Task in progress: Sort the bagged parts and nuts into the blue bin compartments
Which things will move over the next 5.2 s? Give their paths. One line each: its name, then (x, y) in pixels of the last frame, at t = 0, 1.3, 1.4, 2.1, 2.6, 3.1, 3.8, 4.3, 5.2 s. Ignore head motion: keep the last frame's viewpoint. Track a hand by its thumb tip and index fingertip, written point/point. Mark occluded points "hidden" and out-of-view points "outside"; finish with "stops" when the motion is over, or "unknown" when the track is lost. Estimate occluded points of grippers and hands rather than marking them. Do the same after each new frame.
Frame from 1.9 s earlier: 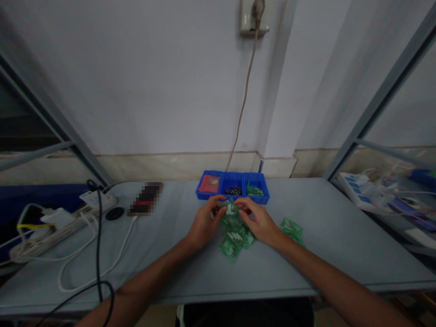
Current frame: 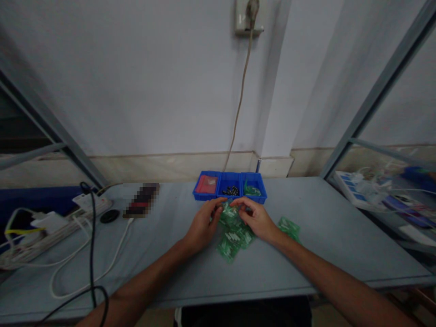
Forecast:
left hand: (221, 209)/(227, 202) (222, 216)/(229, 211) (221, 216)/(228, 207) (223, 208)/(219, 219) (226, 214)/(232, 207) (223, 208)/(220, 218) (225, 213)/(230, 214) (225, 211)/(226, 215) (226, 214)/(230, 218)
right hand: (238, 211)/(232, 207) (241, 200)/(241, 213) (237, 204)/(240, 214) (233, 216)/(230, 208) (237, 204)/(242, 216) (233, 213)/(233, 204) (238, 206)/(235, 209) (238, 205)/(233, 208) (236, 212)/(231, 209)

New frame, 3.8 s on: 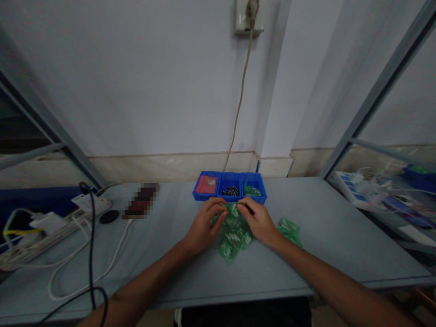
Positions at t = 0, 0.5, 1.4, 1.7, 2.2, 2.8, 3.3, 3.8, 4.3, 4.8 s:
left hand: (225, 214)/(229, 214) (225, 211)/(226, 215) (226, 214)/(230, 218) (227, 215)/(232, 214) (226, 215)/(230, 206) (226, 210)/(220, 222) (224, 212)/(228, 204) (223, 212)/(227, 212) (220, 207)/(220, 216) (222, 209)/(225, 214)
right hand: (238, 206)/(235, 209) (238, 206)/(233, 209) (236, 213)/(231, 209) (237, 208)/(235, 213) (234, 211)/(236, 217) (237, 218)/(230, 209) (233, 213)/(242, 217) (239, 203)/(239, 210) (235, 213)/(230, 205) (236, 210)/(233, 212)

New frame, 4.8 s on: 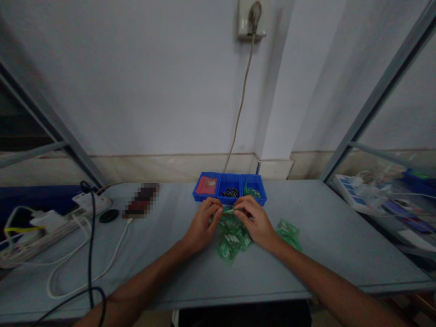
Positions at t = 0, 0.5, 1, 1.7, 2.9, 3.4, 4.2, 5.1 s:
left hand: (222, 210)/(225, 215) (226, 220)/(229, 206) (222, 210)/(223, 216) (224, 214)/(227, 215) (226, 214)/(228, 216) (228, 216)/(228, 216) (226, 215)/(226, 217) (225, 214)/(225, 215)
right hand: (236, 211)/(233, 213) (236, 208)/(239, 206) (237, 209)/(236, 203) (237, 208)/(237, 213) (232, 214)/(233, 211) (235, 211)/(235, 213) (235, 212)/(237, 202) (237, 210)/(238, 209)

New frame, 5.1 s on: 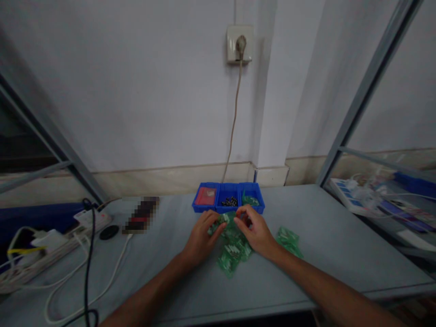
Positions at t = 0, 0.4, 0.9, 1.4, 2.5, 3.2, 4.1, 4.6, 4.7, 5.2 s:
left hand: (224, 224)/(225, 225) (224, 222)/(223, 226) (223, 225)/(227, 215) (222, 223)/(223, 211) (228, 229)/(230, 233) (223, 224)/(226, 224) (222, 223)/(221, 231) (225, 225)/(227, 224) (224, 221)/(224, 227) (222, 221)/(226, 233)
right hand: (236, 220)/(237, 218) (236, 219)/(238, 218) (237, 217)/(233, 218) (234, 218)/(235, 220) (236, 215)/(239, 213) (237, 216)/(234, 225) (233, 219)/(241, 230) (235, 216)/(239, 229) (237, 216)/(235, 224) (232, 224)/(230, 222)

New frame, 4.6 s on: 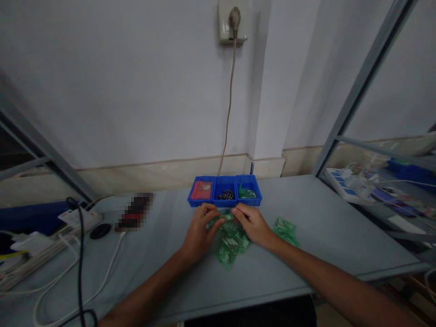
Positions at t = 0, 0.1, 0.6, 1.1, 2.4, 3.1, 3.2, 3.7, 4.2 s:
small green plastic bag of parts: (227, 217) (226, 213) (226, 218) (248, 187) (248, 192) stops
left hand: (222, 218)/(224, 217) (221, 215)/(221, 221) (219, 215)/(223, 226) (224, 218)/(225, 222) (224, 226)/(223, 216) (223, 218)/(222, 215) (225, 220)/(222, 214) (223, 218)/(219, 225) (225, 220)/(222, 225)
right hand: (232, 210)/(237, 222) (234, 209)/(232, 218) (229, 218)/(227, 216) (252, 193)/(250, 191) (234, 212)/(231, 214) (229, 220)/(233, 224) (229, 218)/(234, 223) (232, 214)/(237, 219) (234, 221)/(236, 221)

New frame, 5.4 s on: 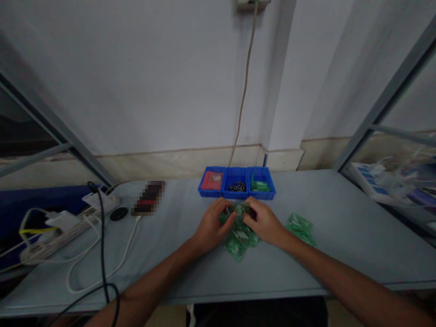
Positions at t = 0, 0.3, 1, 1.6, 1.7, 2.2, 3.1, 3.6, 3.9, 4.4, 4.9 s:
right hand: (245, 214)/(245, 216) (245, 215)/(248, 218) (243, 214)/(244, 214) (242, 211)/(244, 212) (241, 211)/(244, 212) (241, 210)/(241, 209) (243, 209)/(242, 200) (242, 208)/(244, 207) (243, 211)/(239, 204) (244, 214)/(239, 208) (245, 216)/(241, 211)

